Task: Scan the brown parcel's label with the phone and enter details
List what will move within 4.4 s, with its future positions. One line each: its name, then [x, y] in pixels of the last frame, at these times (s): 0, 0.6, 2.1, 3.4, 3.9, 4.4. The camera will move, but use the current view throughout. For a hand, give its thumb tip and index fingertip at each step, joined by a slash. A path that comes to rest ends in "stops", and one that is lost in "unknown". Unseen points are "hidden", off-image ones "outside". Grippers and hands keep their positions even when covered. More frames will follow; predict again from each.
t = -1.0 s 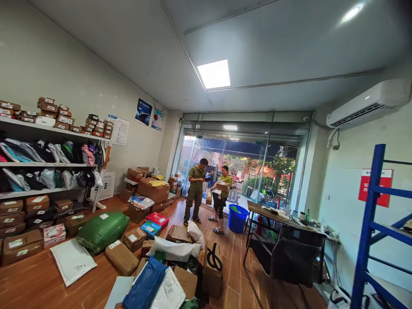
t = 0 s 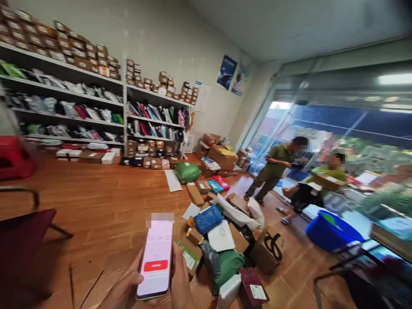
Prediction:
smartphone: [156, 259] [147, 255] [123, 176] [75, 165] stops
left hand: [142, 272]/[143, 243] [131, 289]/[142, 236] [117, 180]/[115, 177] [64, 169]/[75, 164] [53, 170]/[73, 168] [56, 172]/[74, 166]
right hand: [178, 244]/[164, 237] [165, 246]/[157, 239] [124, 170]/[122, 173] [70, 160]/[79, 163] [78, 166]/[81, 168] [79, 164]/[82, 167]

